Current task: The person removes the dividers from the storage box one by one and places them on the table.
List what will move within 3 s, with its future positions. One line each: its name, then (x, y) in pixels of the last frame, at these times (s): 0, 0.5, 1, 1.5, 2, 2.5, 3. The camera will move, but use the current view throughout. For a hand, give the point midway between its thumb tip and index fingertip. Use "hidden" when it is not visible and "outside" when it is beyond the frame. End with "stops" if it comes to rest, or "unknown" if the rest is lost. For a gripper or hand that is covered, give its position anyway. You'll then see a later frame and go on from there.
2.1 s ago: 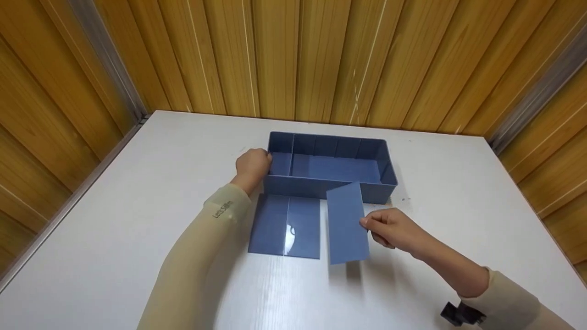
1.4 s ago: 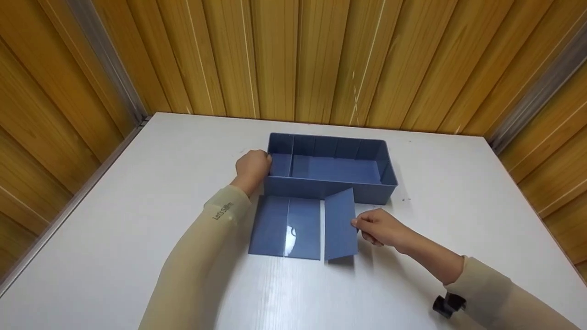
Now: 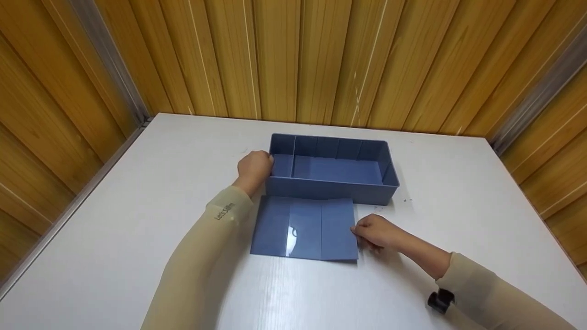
right hand: (362, 239) (362, 241) (361, 243) (361, 240) (352, 204) (342, 183) (326, 163)

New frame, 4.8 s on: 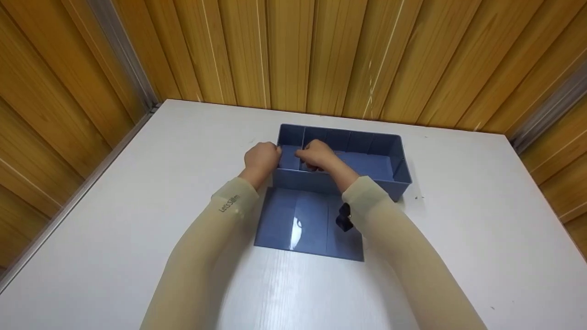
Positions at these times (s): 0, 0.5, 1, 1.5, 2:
right hand: (305, 162) (305, 162) (306, 158) (307, 154) (309, 149)

